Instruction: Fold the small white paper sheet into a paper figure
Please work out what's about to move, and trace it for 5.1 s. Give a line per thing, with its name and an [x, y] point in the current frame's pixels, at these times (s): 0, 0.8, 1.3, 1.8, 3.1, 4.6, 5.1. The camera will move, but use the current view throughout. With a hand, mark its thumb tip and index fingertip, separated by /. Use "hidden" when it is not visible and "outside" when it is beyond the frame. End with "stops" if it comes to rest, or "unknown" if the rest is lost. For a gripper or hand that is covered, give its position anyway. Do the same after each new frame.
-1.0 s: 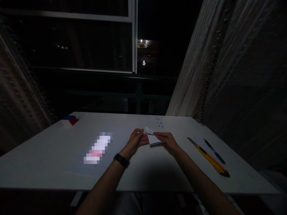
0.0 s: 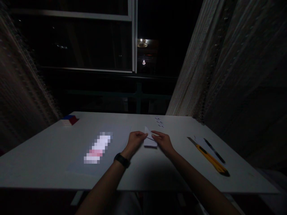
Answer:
folded white paper: [150, 139] [150, 139] [149, 139] [148, 141] [149, 144] [146, 138] [145, 136]
left hand: [149, 135]/[146, 136] [148, 135]/[146, 136] [149, 134]/[146, 134] [148, 134]/[148, 130] [150, 136]/[149, 133] [145, 132]/[144, 128] [143, 130]/[141, 127]
right hand: [152, 136]/[151, 132] [151, 138]/[151, 135] [150, 139]/[150, 136] [149, 141]/[149, 136] [149, 131]/[150, 132] [146, 136]/[145, 134] [142, 144]/[144, 134]

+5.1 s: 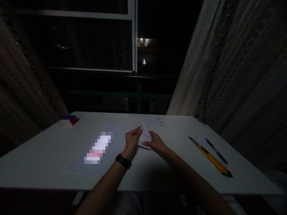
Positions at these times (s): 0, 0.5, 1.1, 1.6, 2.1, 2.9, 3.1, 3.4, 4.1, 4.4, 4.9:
folded white paper: [145, 136] [143, 135] [146, 139] [145, 140] [148, 141] stops
left hand: [143, 130]/[141, 127] [141, 130]/[140, 127] [145, 132]/[145, 128] [144, 131]/[144, 127] [148, 133]/[150, 131] stops
right hand: [142, 144]/[144, 134] [140, 143]/[143, 131] [147, 132]/[147, 131] [147, 133]/[147, 131] [150, 131]/[149, 129] [151, 130]/[151, 130] stops

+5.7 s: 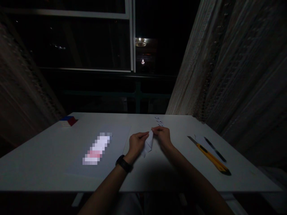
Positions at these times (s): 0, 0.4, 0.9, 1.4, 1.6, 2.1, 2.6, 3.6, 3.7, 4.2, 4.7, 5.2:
folded white paper: [148, 143] [147, 143] [149, 143] [147, 143] [148, 144] [150, 144] [147, 141] [147, 141] [147, 142] [145, 147] stops
left hand: [148, 135]/[149, 133] [147, 134]/[147, 132] [149, 135]/[148, 132] [147, 134]/[146, 131] [148, 135]/[147, 132] [150, 137]/[149, 133] [146, 134]/[145, 131] [146, 133]/[144, 130] [147, 134]/[145, 130] [147, 134]/[144, 137] [145, 132]/[146, 134] [143, 129]/[145, 132]
right hand: [151, 129]/[152, 130] [148, 132]/[149, 134] [149, 131]/[150, 133] [148, 133]/[149, 135] [149, 131]/[150, 132] [151, 130]/[152, 131] [148, 132]/[149, 135] [148, 135]/[150, 139] [148, 136]/[149, 139] [145, 141]/[147, 144] stops

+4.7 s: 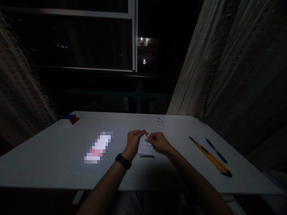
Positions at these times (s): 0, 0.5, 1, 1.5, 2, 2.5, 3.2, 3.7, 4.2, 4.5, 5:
folded white paper: [145, 146] [145, 146] [145, 145] [145, 143] [145, 141] [146, 135] [149, 146] [149, 146] [150, 145] [151, 149] [151, 146]
left hand: [146, 131]/[147, 133] [144, 129]/[146, 132] [147, 131]/[146, 134] [145, 130]/[145, 133] [143, 129]/[144, 131] [147, 133]/[147, 135] [154, 143]/[146, 146] [154, 142]/[151, 143] [154, 141]/[152, 142] [157, 148]/[150, 150] [155, 143]/[153, 143]
right hand: [146, 140]/[148, 143] [146, 140]/[148, 143] [146, 138]/[148, 142] [146, 139]/[148, 144] [147, 138]/[149, 142] [150, 134]/[151, 140] [150, 138]/[154, 139] [150, 137]/[154, 138] [151, 138]/[152, 136] [154, 135]/[153, 133] [152, 138]/[153, 137]

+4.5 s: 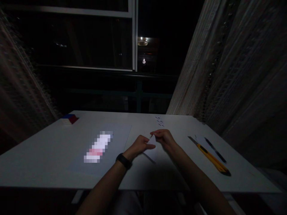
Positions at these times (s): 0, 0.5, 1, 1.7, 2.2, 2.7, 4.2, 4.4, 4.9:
folded white paper: [151, 149] [151, 146] [152, 149] [146, 142] [146, 138] [146, 131] [152, 133] [154, 136] [155, 146]
left hand: [157, 148]/[150, 149] [155, 142]/[153, 143] [158, 148]/[151, 150] [144, 130]/[145, 132] [141, 127]/[145, 131] [150, 137]/[147, 129] [149, 134]/[148, 137] [152, 142]/[151, 143] [152, 138]/[150, 136]
right hand: [154, 134]/[153, 133] [152, 138]/[153, 137] [156, 131]/[156, 130] [149, 137]/[151, 140] [150, 138]/[149, 132] [151, 133]/[151, 130] [160, 125]/[163, 122] [161, 124]/[163, 121] [153, 132]/[151, 128]

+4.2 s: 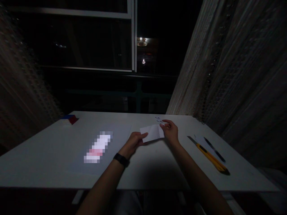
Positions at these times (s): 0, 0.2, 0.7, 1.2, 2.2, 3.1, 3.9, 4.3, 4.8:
folded white paper: [152, 133] [153, 136] [155, 146] [150, 140] [149, 142] [147, 147] [141, 124] [142, 128] [149, 131]
left hand: [148, 134]/[148, 137] [152, 141]/[151, 142] [151, 138]/[150, 136] [147, 134]/[146, 132] [150, 138]/[149, 134] [149, 139]/[149, 136] [145, 130]/[146, 132] [144, 130]/[142, 133] [150, 133]/[147, 137]
right hand: [160, 124]/[162, 122] [161, 124]/[163, 121] [153, 132]/[151, 128] [153, 130]/[155, 131] [156, 140]/[153, 138] [159, 140]/[153, 137] [149, 133]/[147, 128] [150, 133]/[150, 124] [149, 134]/[152, 135]

